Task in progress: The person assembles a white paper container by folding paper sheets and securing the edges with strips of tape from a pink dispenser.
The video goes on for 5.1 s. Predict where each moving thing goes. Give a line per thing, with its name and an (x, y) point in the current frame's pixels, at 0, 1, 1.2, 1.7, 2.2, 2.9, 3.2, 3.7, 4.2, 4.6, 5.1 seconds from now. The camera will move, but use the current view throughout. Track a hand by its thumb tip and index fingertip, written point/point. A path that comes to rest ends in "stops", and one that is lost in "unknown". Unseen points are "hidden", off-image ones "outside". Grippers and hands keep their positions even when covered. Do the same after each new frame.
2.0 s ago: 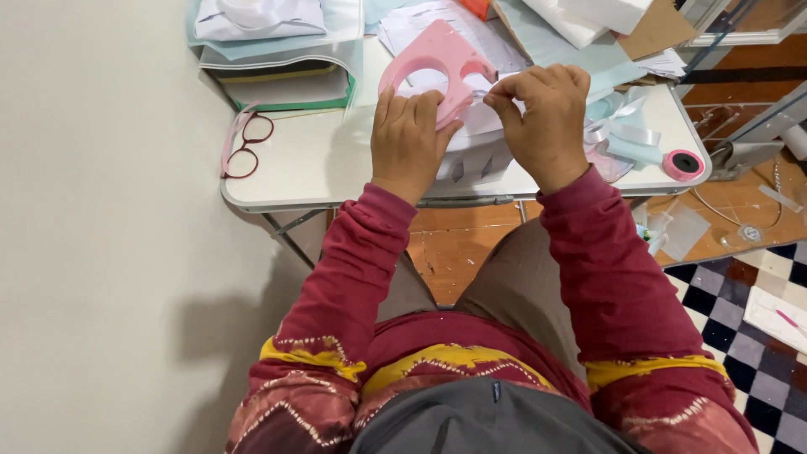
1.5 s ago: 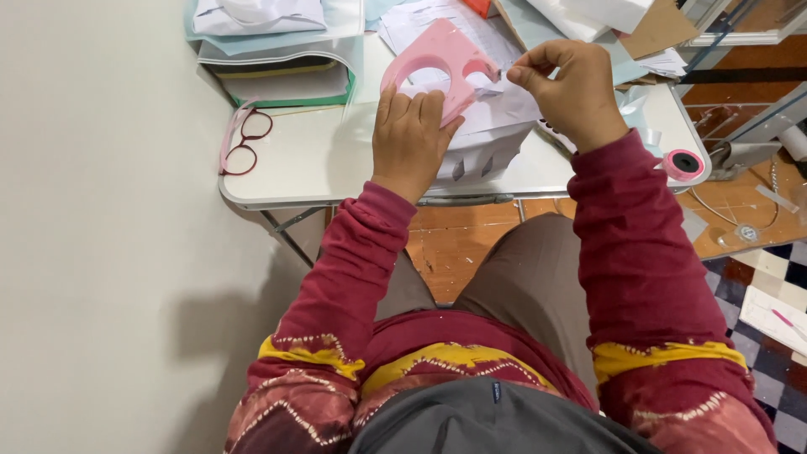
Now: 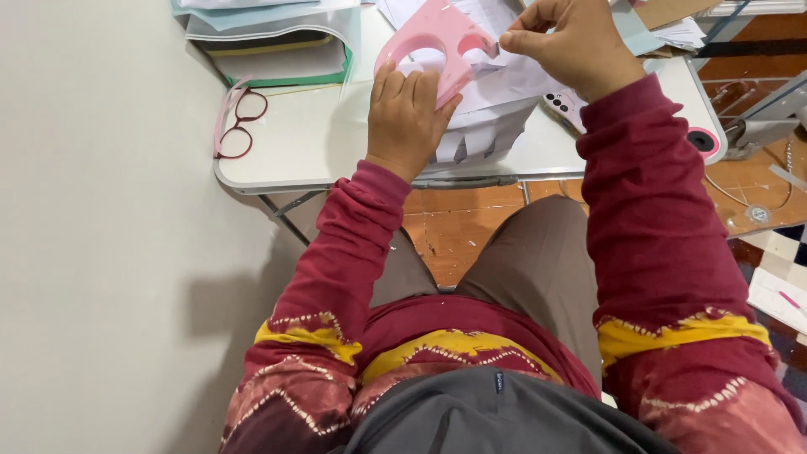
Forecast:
white slitted paper container: (479, 111) (479, 111) (479, 111) (479, 111) (479, 111) (479, 111) (479, 111) (479, 111) (472, 102) (482, 97) (480, 94)
right hand: (500, 40)/(509, 46) (483, 104)/(497, 122) (484, 99)/(494, 118) (500, 101)/(524, 109) (526, 88)/(533, 104) (495, 102)/(490, 94) (484, 98)/(490, 111) (479, 102)/(490, 111) (481, 104)/(518, 73) (548, 78)/(577, 44) (478, 115)/(507, 68)

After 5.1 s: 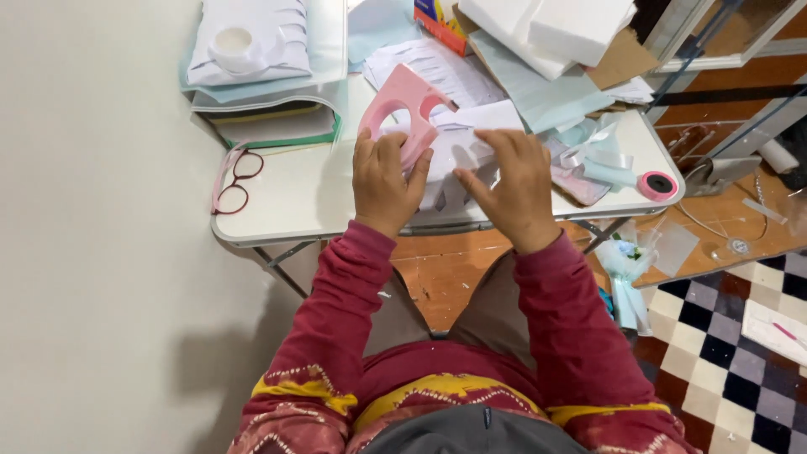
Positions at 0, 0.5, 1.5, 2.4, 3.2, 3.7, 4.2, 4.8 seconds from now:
pink tape dispenser: (405, 111) (335, 131) (296, 191) stops
white slitted paper container: (454, 154) (447, 159) (447, 159) (442, 124) (437, 165) stops
left hand: (431, 152)/(406, 142) (363, 168)/(335, 161) (474, 182)/(451, 97) (415, 120)/(377, 106) (383, 193)/(365, 189) (412, 216)/(389, 211) (413, 220)/(401, 217) (415, 225)/(403, 213)
right hand: (456, 170)/(477, 131) (569, 170)/(677, 158) (575, 204)/(647, 186) (562, 208)/(636, 181) (485, 231)/(520, 182) (477, 207)/(496, 189) (478, 202)/(488, 197) (469, 210)/(477, 200)

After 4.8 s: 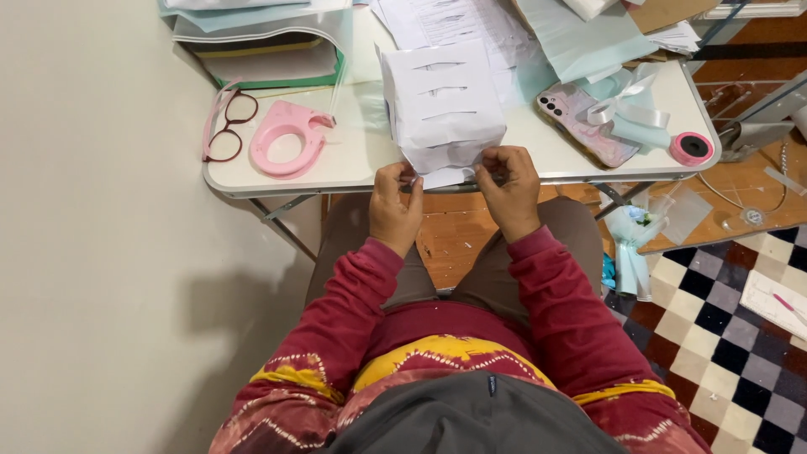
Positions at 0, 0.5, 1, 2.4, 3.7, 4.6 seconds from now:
pink tape dispenser: (290, 136) (290, 136) (290, 136) (290, 136) (379, 156) (436, 173)
left hand: (418, 180)/(406, 166) (417, 166)/(403, 164) (416, 165)/(409, 162) (424, 189)/(436, 173) (403, 206)/(393, 189) (443, 235)/(438, 221)
right hand: (478, 166)/(487, 155) (470, 164)/(484, 164) (431, 185)/(416, 154) (483, 175)/(476, 154) (429, 219)/(451, 174) (514, 194)/(550, 153)

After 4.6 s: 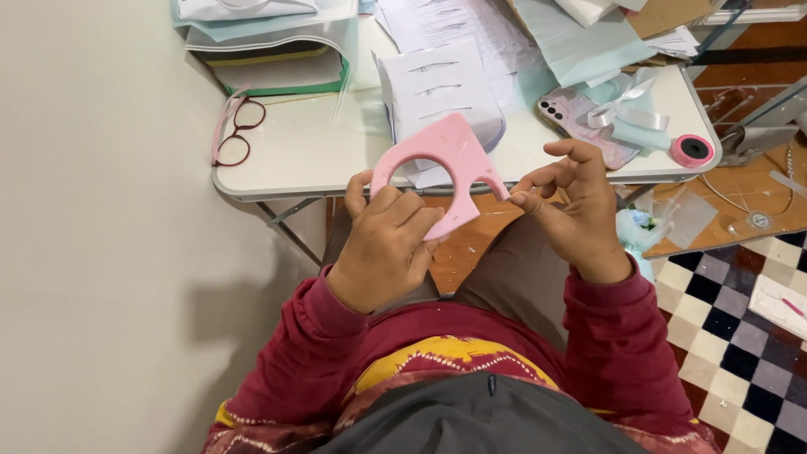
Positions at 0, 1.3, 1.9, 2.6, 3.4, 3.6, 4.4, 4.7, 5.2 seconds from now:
pink tape dispenser: (436, 170) (304, 148) (304, 148) (304, 148) (304, 148) (304, 148) (304, 148) (304, 148) (308, 142)
left hand: (443, 231)/(439, 217) (397, 178)/(383, 152) (453, 210)/(444, 214) (437, 201)/(407, 155) (419, 146)/(419, 147) (418, 148)/(433, 134) (417, 140)/(429, 135) (417, 162)/(434, 116) (335, 165)/(318, 160)
right hand: (513, 192)/(548, 152) (482, 195)/(494, 154) (460, 209)/(483, 158) (459, 203)/(462, 202) (437, 175)/(434, 184) (428, 172)/(426, 178) (418, 143)/(446, 157) (448, 169)/(463, 188) (470, 184)/(468, 189)

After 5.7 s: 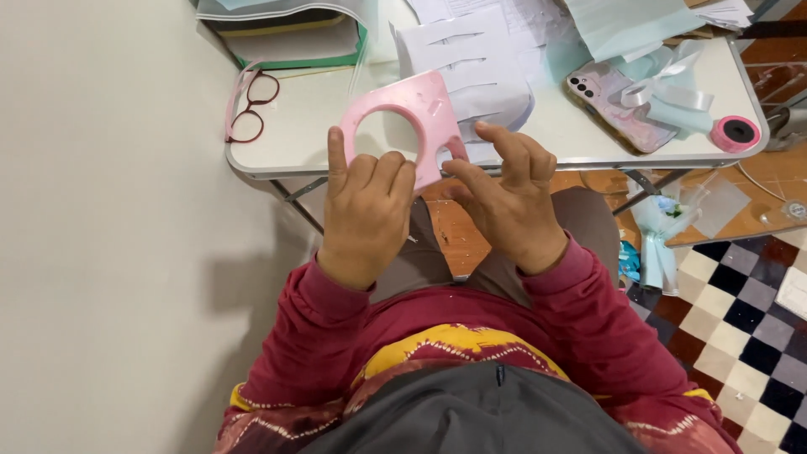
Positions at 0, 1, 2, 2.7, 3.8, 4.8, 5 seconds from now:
pink tape dispenser: (402, 129) (445, 154) (337, 117) stops
white slitted paper container: (467, 71) (467, 71) (464, 86) (456, 83) stops
left hand: (423, 178)/(405, 166) (455, 214)/(443, 193) (486, 125)/(492, 70) (494, 146)/(491, 78) (499, 116)/(490, 84) (492, 121)/(489, 88) (493, 120)/(491, 85)
right hand: (442, 184)/(449, 162) (577, 122)/(585, 132) (516, 133)/(541, 132) (500, 147)/(527, 124) (491, 126)/(492, 137) (474, 188)/(495, 152) (473, 180)/(482, 156)

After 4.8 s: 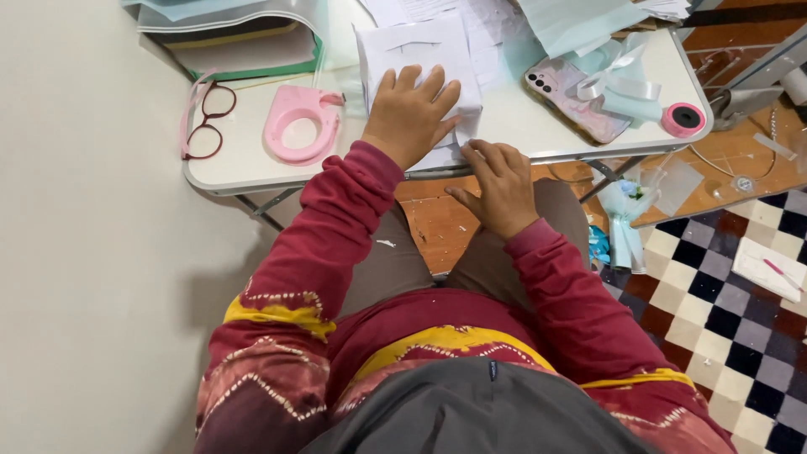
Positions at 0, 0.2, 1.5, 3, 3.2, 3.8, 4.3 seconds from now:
white slitted paper container: (420, 81) (421, 81) (414, 89) (419, 102) stops
left hand: (458, 119)/(452, 86) (459, 118)/(454, 83) (390, 163)/(387, 163) (383, 173)/(386, 171) stops
right hand: (446, 186)/(464, 150) (444, 178)/(452, 153) (472, 146)/(469, 151) (454, 172)/(461, 161) stops

